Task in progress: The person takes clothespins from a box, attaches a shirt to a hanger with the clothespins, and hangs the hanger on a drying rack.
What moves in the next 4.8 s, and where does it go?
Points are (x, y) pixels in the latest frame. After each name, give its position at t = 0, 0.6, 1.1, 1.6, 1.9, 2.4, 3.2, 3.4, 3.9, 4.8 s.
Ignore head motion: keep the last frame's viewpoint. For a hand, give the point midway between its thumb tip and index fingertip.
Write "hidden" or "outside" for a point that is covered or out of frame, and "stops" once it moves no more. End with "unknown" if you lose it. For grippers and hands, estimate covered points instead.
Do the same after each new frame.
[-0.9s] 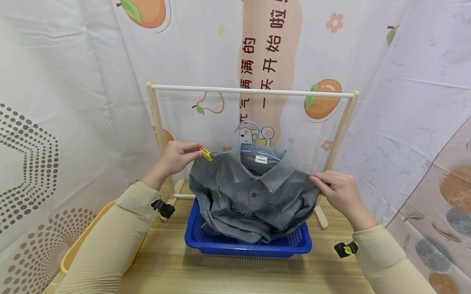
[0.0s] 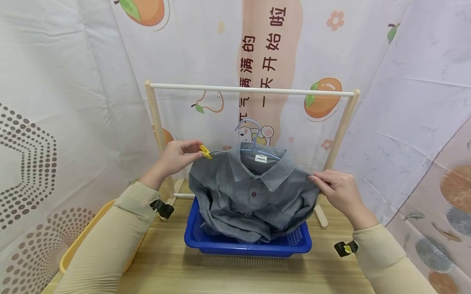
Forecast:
left hand: (200, 150) (199, 149) (197, 149) (194, 149) (191, 148) (182, 150) (169, 153) (167, 154) (157, 158) (148, 168)

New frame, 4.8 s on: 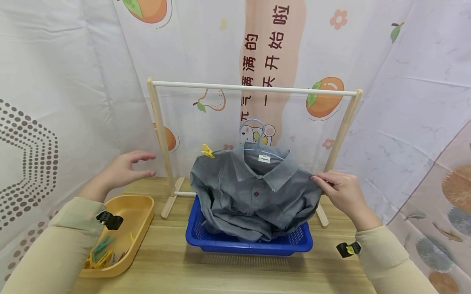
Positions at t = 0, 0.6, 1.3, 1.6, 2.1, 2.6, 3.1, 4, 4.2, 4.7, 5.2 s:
left hand: (150, 167) (146, 175) (143, 184) (142, 188) (141, 194) (138, 203) (133, 214) (125, 229) (123, 232) (122, 238) (117, 235)

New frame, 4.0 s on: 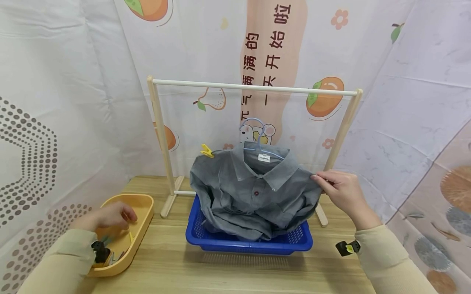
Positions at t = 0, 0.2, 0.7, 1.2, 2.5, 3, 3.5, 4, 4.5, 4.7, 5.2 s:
yellow clothespin: (132, 237) (132, 237) (131, 236) (131, 231) (130, 228) (131, 225) (130, 221) (129, 218) (130, 214) (129, 211) (129, 206)
left hand: (125, 228) (123, 231) (121, 237) (117, 234) (119, 230) (120, 227) (124, 222) (123, 219) (124, 214) (124, 212) (124, 209)

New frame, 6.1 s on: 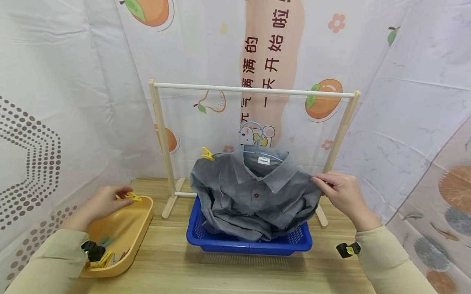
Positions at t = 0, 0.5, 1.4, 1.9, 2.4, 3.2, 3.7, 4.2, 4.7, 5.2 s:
yellow clothespin: (133, 197) (135, 192) (143, 190) (151, 187) (159, 186) (171, 184) (176, 182) (182, 181) (190, 180) (197, 178)
left hand: (129, 198) (129, 193) (138, 190) (145, 188) (153, 187) (165, 185) (169, 184) (176, 184) (183, 183) (190, 180)

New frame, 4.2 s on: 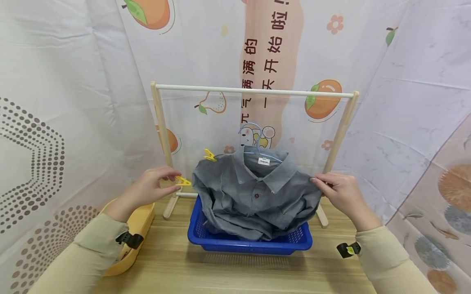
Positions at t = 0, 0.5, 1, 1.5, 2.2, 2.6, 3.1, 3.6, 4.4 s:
yellow clothespin: (183, 181) (190, 180) (198, 178) (207, 174) (219, 168) (226, 164) (237, 159) (250, 158) (267, 158)
left hand: (177, 183) (184, 183) (191, 180) (200, 177) (213, 170) (220, 165) (232, 161) (246, 160) (264, 159)

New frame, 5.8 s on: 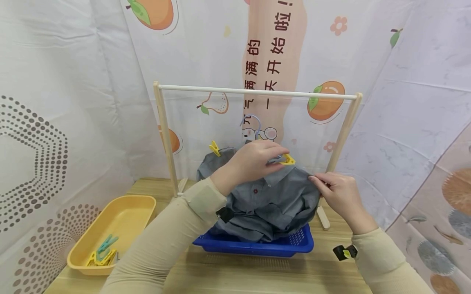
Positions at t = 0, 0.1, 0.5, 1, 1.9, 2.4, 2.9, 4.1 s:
yellow clothespin: (287, 160) (288, 160) (290, 163) (292, 164) (293, 167) (294, 167) (295, 169) (298, 170)
left hand: (286, 161) (287, 161) (288, 164) (289, 166) (292, 170) (292, 170) (292, 172) (300, 171)

